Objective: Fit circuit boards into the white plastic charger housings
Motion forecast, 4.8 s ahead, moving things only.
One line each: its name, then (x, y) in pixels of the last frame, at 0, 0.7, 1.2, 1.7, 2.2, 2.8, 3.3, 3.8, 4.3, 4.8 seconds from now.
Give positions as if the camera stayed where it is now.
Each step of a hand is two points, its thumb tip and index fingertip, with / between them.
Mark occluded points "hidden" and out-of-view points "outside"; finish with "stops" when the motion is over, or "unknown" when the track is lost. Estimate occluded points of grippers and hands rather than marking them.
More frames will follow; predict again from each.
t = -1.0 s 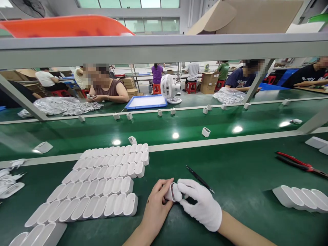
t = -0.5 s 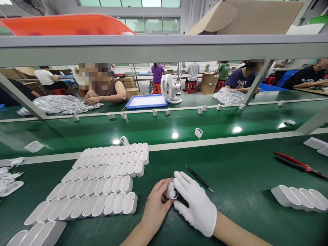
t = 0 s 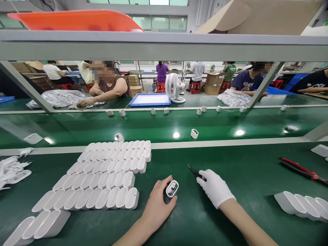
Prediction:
white plastic charger housing with circuit board: (172, 189) (175, 193) (175, 192) (176, 194) (173, 187) (166, 181) (183, 192) (203, 175) (218, 163) (217, 162)
black tweezers: (198, 175) (192, 180) (191, 180) (190, 181) (203, 173) (194, 176) (185, 158) stops
left hand: (172, 196)/(173, 177) (172, 199)/(180, 184) (174, 198)/(180, 183) (172, 200)/(181, 184) (177, 193)/(175, 181) (162, 177)/(169, 175) (180, 218)/(174, 189) outside outside outside
right hand: (198, 178)/(198, 176) (185, 177)/(187, 181) (184, 176)/(187, 181) (182, 178)/(185, 184) (198, 164)/(201, 175) (191, 176)/(194, 184) (186, 191)/(183, 188) (211, 165)/(212, 157) (216, 168)/(214, 160) (216, 167)/(214, 158)

